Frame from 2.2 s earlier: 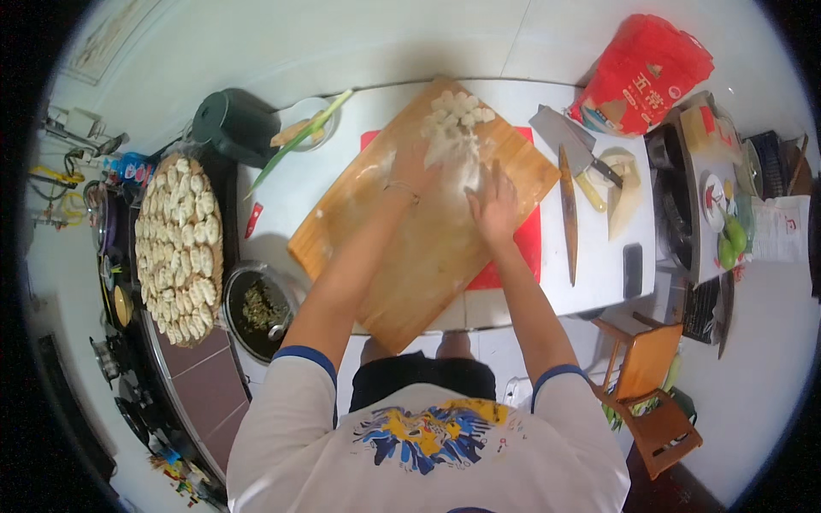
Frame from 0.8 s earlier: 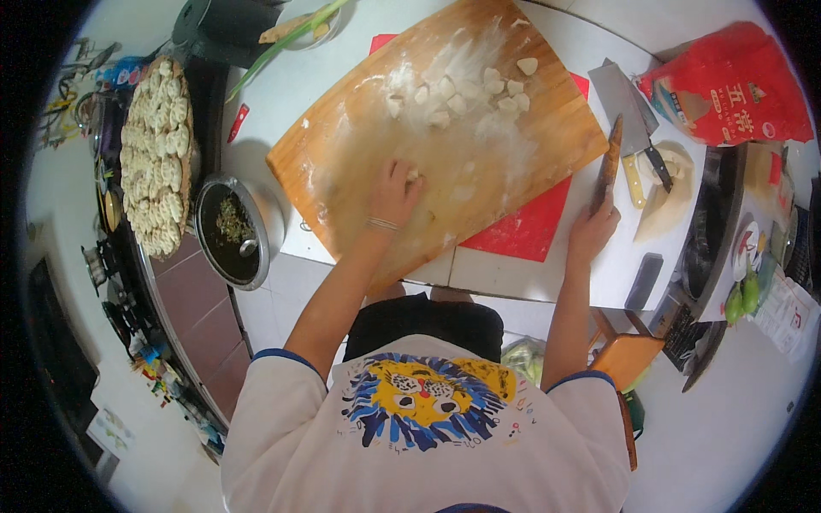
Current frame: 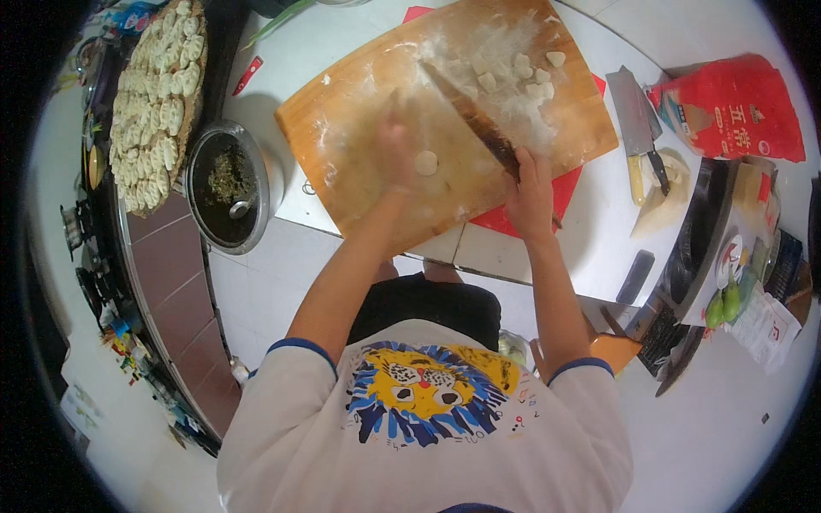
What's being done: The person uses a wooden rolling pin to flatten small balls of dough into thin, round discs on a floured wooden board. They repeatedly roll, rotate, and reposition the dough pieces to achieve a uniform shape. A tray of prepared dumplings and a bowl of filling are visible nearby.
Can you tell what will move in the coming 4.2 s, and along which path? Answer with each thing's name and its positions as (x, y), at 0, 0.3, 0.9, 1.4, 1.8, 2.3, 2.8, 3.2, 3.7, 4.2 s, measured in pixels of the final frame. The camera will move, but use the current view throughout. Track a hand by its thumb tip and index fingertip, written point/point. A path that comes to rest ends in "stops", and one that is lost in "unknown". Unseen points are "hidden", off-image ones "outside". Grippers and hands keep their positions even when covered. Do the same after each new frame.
tapered wooden rolling pin: (490, 136) (429, 168) (419, 160) (432, 129) (464, 150) (408, 136) (404, 170) (404, 175) (446, 124) (472, 141)
small white dough piece: (426, 163) (430, 158) (439, 149) (446, 141) (430, 161) (410, 155) (410, 155) (413, 170) (434, 146) (428, 166)
left hand: (422, 127)/(394, 97) (387, 155)/(373, 123) (389, 150)/(380, 116) (404, 155)/(399, 134) (426, 162)/(421, 152) (379, 139)/(364, 101) (374, 166)/(362, 133) (369, 171)/(356, 137) (435, 145)/(431, 123) (426, 186)/(420, 152)
right hand: (510, 176)/(513, 145) (440, 173)/(429, 147) (455, 143)/(461, 112) (466, 171)/(464, 180) (491, 191)/(506, 174) (445, 133)/(454, 100) (445, 157)/(452, 122) (446, 175)/(449, 145) (483, 157)/(479, 162) (503, 180)/(504, 180)

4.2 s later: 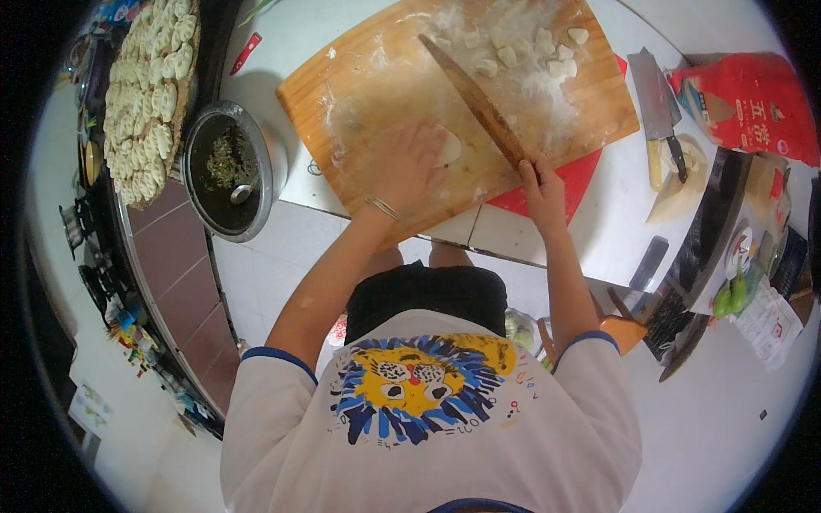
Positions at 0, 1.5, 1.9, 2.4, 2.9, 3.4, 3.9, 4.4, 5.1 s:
tapered wooden rolling pin: (493, 121) (438, 151) (481, 118) (514, 113) (521, 111) (515, 114) (447, 154) (450, 120) (455, 118)
small white dough piece: (444, 146) (368, 67) stops
small white dough piece: hidden hidden hidden hidden hidden hidden (449, 136) (449, 136) (472, 144)
left hand: (441, 167)/(435, 131) (412, 166)/(397, 139) (440, 151)/(434, 134) (398, 86)/(395, 55) (466, 122)/(464, 109) (486, 113)/(459, 82) (407, 138)/(394, 105) (414, 111)/(403, 70) (451, 148)/(452, 128)
right hand: (523, 161)/(523, 161) (477, 181)/(485, 162) (505, 170)/(506, 167) (527, 169)/(523, 165) (534, 168)/(529, 163) (530, 168)/(527, 166) (489, 164)/(494, 136) (485, 114)/(492, 81) (499, 162)/(485, 175)

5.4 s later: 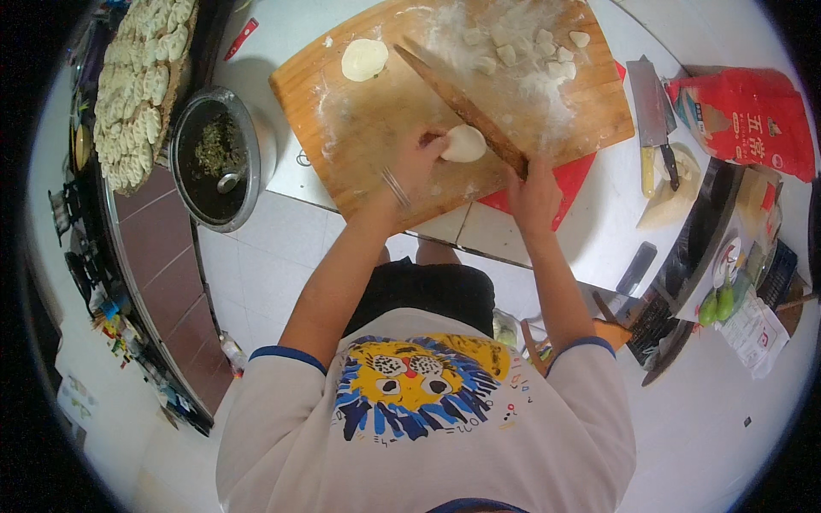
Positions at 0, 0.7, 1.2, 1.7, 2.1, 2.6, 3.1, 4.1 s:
tapered wooden rolling pin: (480, 123) (440, 161) (443, 128) (472, 134) (542, 111) (517, 125) (485, 127) (473, 98)
small white dough piece: (463, 144) (443, 139) (445, 137) (447, 136) (460, 137) (439, 142) (430, 136) (476, 119)
left hand: (444, 139)/(446, 134) (397, 160)/(387, 123) (407, 133)/(395, 92) (396, 159)/(380, 130) (452, 127)/(447, 112) (427, 137)/(421, 131) (404, 135)/(396, 117) (424, 135)/(409, 97)
right hand: (506, 167)/(523, 155) (477, 156)/(482, 121) (487, 123)/(495, 90) (502, 174)/(514, 151) (540, 178)/(560, 165) (520, 185)/(537, 171) (510, 176)/(523, 158) (510, 150)/(512, 153)

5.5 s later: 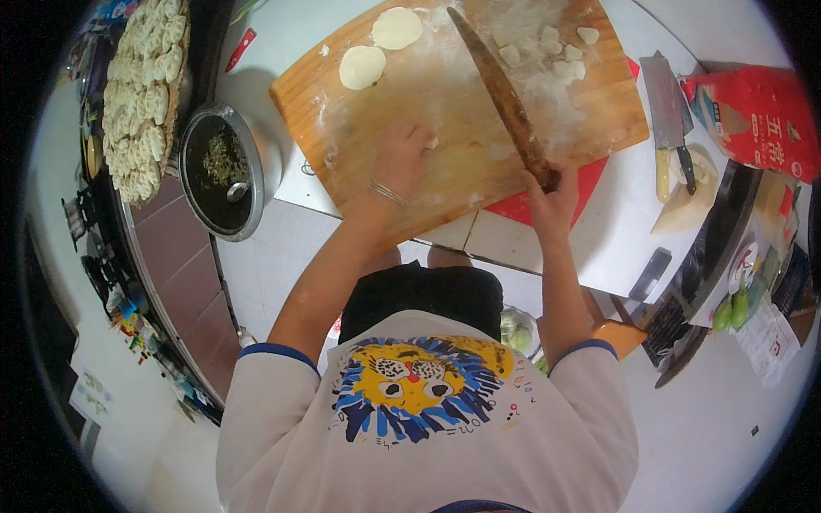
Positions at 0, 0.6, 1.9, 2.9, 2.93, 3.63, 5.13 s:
tapered wooden rolling pin: (512, 113) (473, 128) (493, 110) (438, 185) (437, 186) (467, 127) (431, 114)
small white dough piece: (431, 141) (428, 137) (439, 135) (437, 170) (437, 180) (435, 146) (441, 118)
left hand: (431, 150)/(429, 128) (381, 122)/(359, 87) (436, 129)/(438, 111) (397, 166)/(391, 130) (397, 170)/(390, 134) (412, 137)/(400, 112) (388, 118)/(355, 84)
right hand: (522, 174)/(544, 164) (516, 174)/(529, 153) (512, 157)/(526, 148) (476, 177)/(494, 141) (473, 184)/(486, 147) (497, 168)/(512, 150) (483, 137)/(490, 113)

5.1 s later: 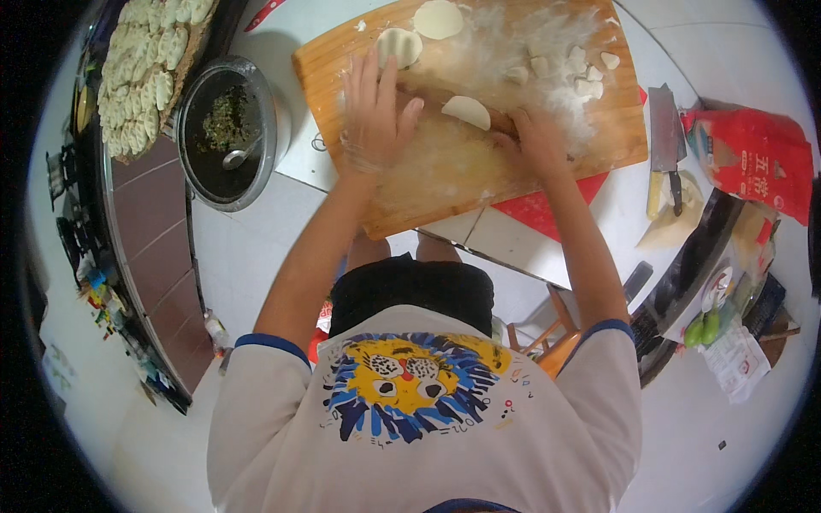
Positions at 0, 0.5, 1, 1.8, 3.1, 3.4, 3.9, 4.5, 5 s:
tapered wooden rolling pin: (455, 106) (478, 120) (562, 130) (539, 132) (451, 135) (457, 115) (516, 134) (459, 153) (458, 122)
small white dough piece: (467, 112) (470, 147) (500, 24) stops
small white dough piece: hidden hidden hidden (457, 124) (459, 127) (466, 131) (466, 151) stops
left hand: (415, 103)/(389, 63) (462, 138)/(465, 125) (514, 61)/(512, 43) (465, 136)/(449, 104) (421, 138)/(411, 98) (432, 126)/(417, 94) (452, 145)/(446, 129) (419, 136)/(415, 96) (423, 102)/(410, 62)
right hand: (497, 137)/(508, 115) (498, 176)/(518, 158) (548, 178)/(565, 172) (530, 177)/(545, 170) (486, 144)/(494, 108) (484, 156)/(491, 148) (535, 182)/(548, 162) (497, 152)/(510, 118) (488, 146)/(506, 121)

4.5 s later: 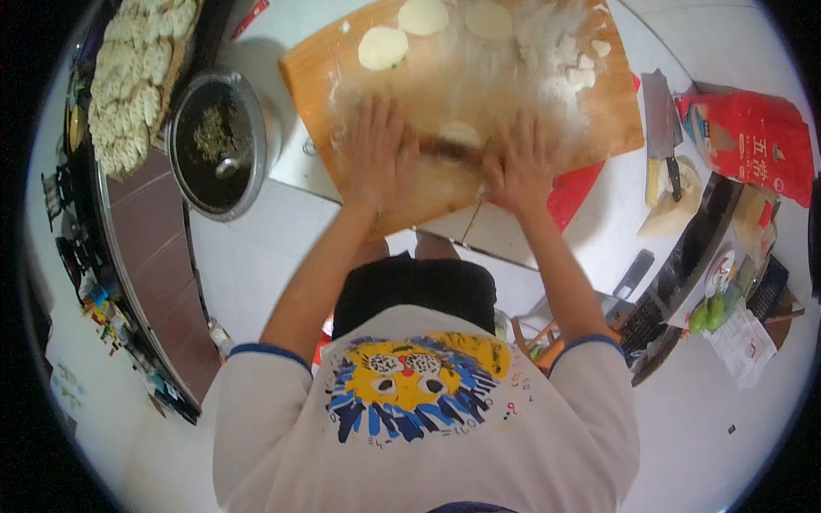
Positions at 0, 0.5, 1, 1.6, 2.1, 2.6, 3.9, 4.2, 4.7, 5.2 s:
tapered wooden rolling pin: (452, 150) (449, 119) (530, 121) (535, 130) (466, 145) (434, 170) (523, 125) (546, 126) (569, 135) (524, 125)
small white dough piece: (458, 139) (458, 139) (458, 141) (459, 152) (430, 149) (430, 149) (410, 144) (398, 135) (376, 120) (376, 120)
left hand: (410, 135)/(403, 95) (411, 101)/(396, 61) (457, 137)/(448, 116) (457, 139)/(448, 127) (390, 165)/(377, 149) (392, 168)/(389, 129) (393, 137)/(390, 129) (432, 78)/(425, 55) (509, 112)/(505, 93) (458, 175)/(462, 151)
right hand: (490, 147)/(501, 111) (481, 141)/(498, 115) (527, 164)/(538, 160) (529, 172)/(537, 170) (497, 181)/(510, 159) (461, 177)/(480, 132) (529, 177)/(547, 160) (545, 180)/(561, 166) (558, 188)/(572, 178) (530, 184)/(545, 167)

